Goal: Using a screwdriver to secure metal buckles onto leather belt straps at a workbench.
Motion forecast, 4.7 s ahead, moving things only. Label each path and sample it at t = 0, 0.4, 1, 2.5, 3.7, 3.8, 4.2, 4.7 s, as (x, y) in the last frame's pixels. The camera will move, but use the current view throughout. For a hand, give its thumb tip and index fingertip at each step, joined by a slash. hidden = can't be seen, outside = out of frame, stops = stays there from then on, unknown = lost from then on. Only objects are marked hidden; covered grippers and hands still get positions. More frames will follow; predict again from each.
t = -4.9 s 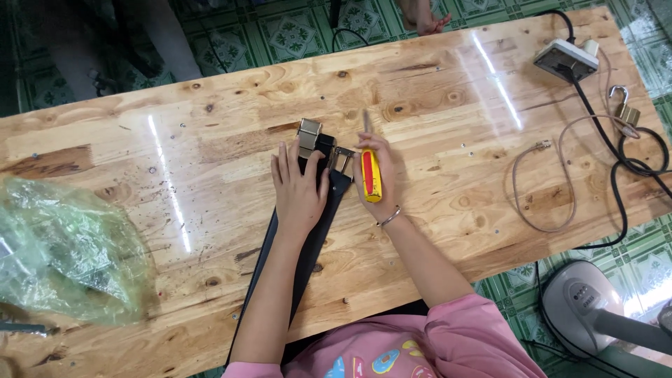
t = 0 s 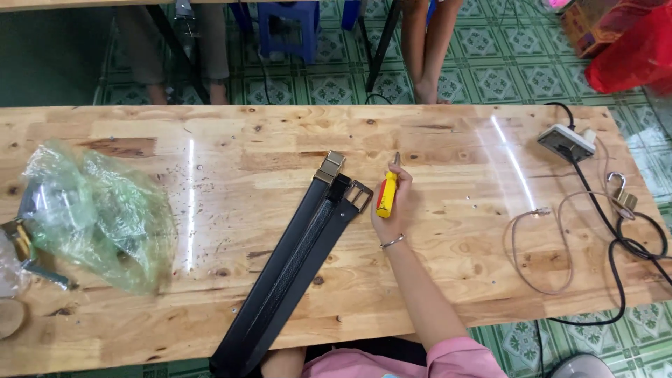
yellow and red screwdriver: (390, 187) (391, 185) (379, 200) (400, 207) (391, 234) (391, 234) (393, 231) (387, 225)
right hand: (382, 182)/(393, 170) (381, 180)/(391, 170) (367, 187)/(380, 178) (390, 185)/(386, 189) (381, 226)/(369, 221) (381, 224)/(369, 221) (384, 220)/(373, 219) (369, 209)/(360, 218)

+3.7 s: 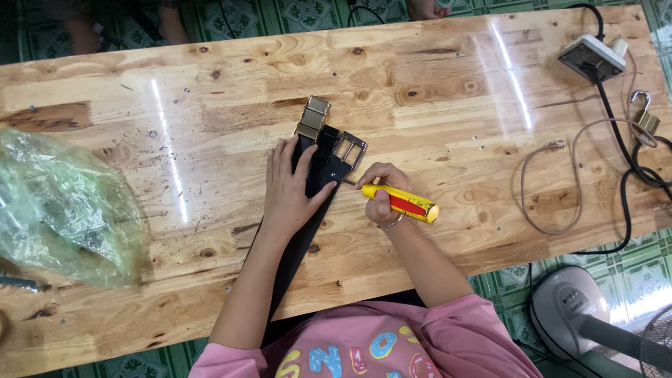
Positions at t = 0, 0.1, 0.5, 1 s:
right hand: (380, 191)/(365, 184) (380, 190)/(365, 184) (383, 184)/(369, 181) (365, 176)/(355, 184)

